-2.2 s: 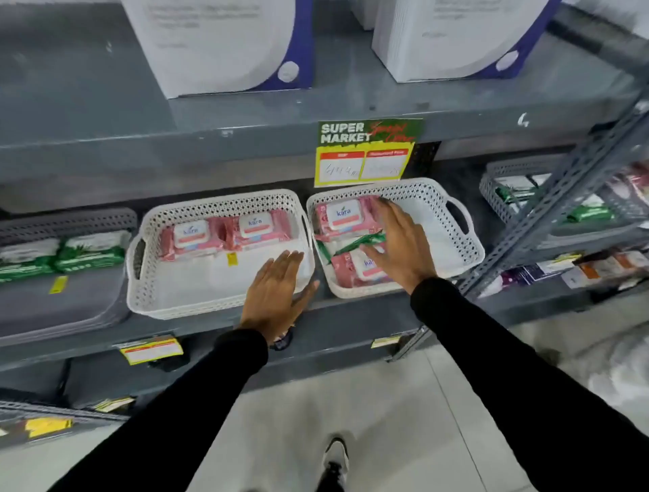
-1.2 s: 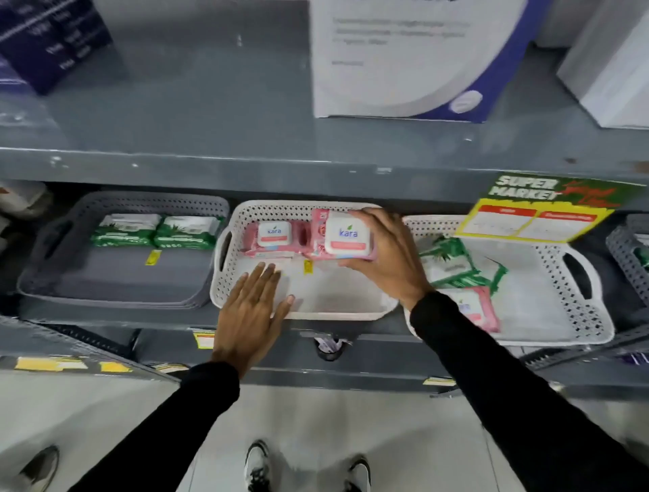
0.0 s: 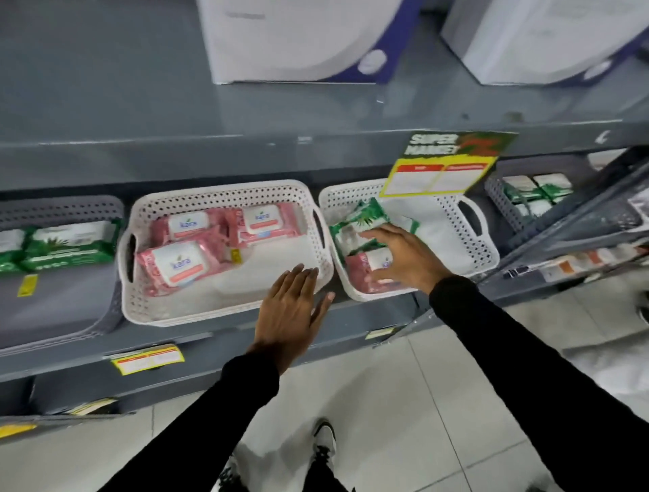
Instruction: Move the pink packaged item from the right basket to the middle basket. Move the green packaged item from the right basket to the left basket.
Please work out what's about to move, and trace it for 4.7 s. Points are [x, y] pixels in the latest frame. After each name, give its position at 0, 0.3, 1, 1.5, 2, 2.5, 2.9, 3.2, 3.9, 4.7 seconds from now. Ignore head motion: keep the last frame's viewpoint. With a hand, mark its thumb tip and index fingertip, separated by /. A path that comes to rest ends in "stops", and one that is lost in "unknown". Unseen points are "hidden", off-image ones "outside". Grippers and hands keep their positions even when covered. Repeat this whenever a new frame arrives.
pink Kara wipes pack: [373, 269] [379, 270] [267, 240] [254, 254] [262, 255] stops
green and white wipes pack: [358, 227] [358, 227] [358, 227] [358, 227] [357, 234] [371, 215] [250, 207] [74, 237] outside hidden
green and white wipes pack: [401, 226] [401, 226] [401, 226] [401, 226] [401, 226] [401, 226] [401, 226] [401, 226] [401, 226] [377, 222]
left hand: [326, 293]/[311, 275] [329, 291]/[322, 275] [212, 311]/[207, 302] [228, 312]/[221, 298] [331, 290]/[318, 277] [307, 280]/[296, 266] [151, 289]/[149, 272] outside outside [311, 295]/[308, 285]
right hand: [369, 279]/[362, 235] [383, 282]/[374, 245] [277, 267]/[264, 216] [262, 272]/[258, 216] [369, 261]/[355, 207] [375, 230]/[381, 197] [240, 237]/[241, 187] [65, 269]/[57, 213] outside [371, 236]/[391, 202]

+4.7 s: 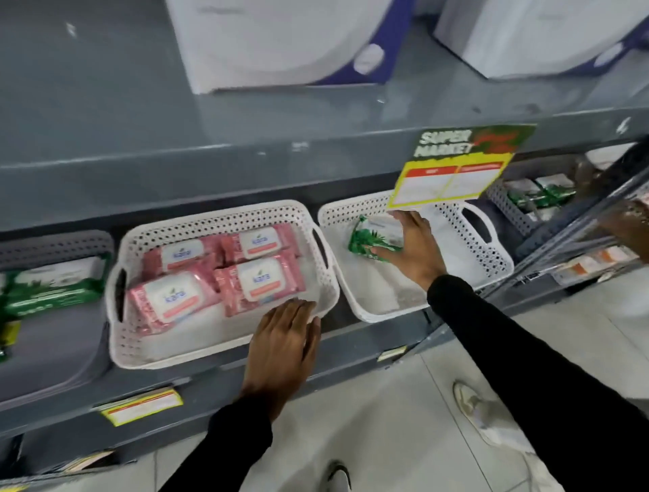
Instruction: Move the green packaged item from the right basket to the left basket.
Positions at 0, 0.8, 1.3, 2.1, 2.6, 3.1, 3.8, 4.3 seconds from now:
green and white wipes pack: [378, 236] [350, 219] [91, 273] [35, 334] [49, 335] [64, 336] [49, 341] [49, 341]
left hand: [315, 320]/[312, 309] [244, 319]/[237, 297] outside outside outside outside outside outside
right hand: [374, 251]/[391, 214] [343, 248]/[362, 205] [69, 306]/[68, 248] outside [39, 365]/[18, 301] [46, 362]/[46, 304] [0, 298]/[35, 263] [15, 300]/[44, 264]

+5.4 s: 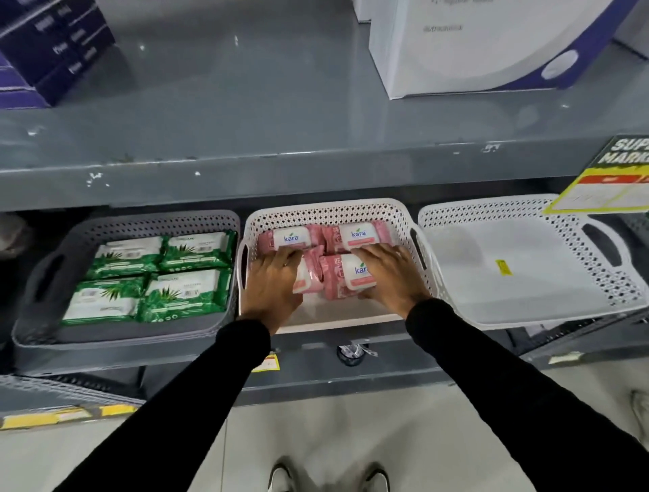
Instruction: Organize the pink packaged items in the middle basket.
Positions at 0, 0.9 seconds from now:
pink Kara wipes pack: [295, 272] [301, 287]
left hand: [295, 302]/[300, 255] [304, 242]/[300, 220]
right hand: [357, 298]/[357, 246] [344, 237]/[351, 208]

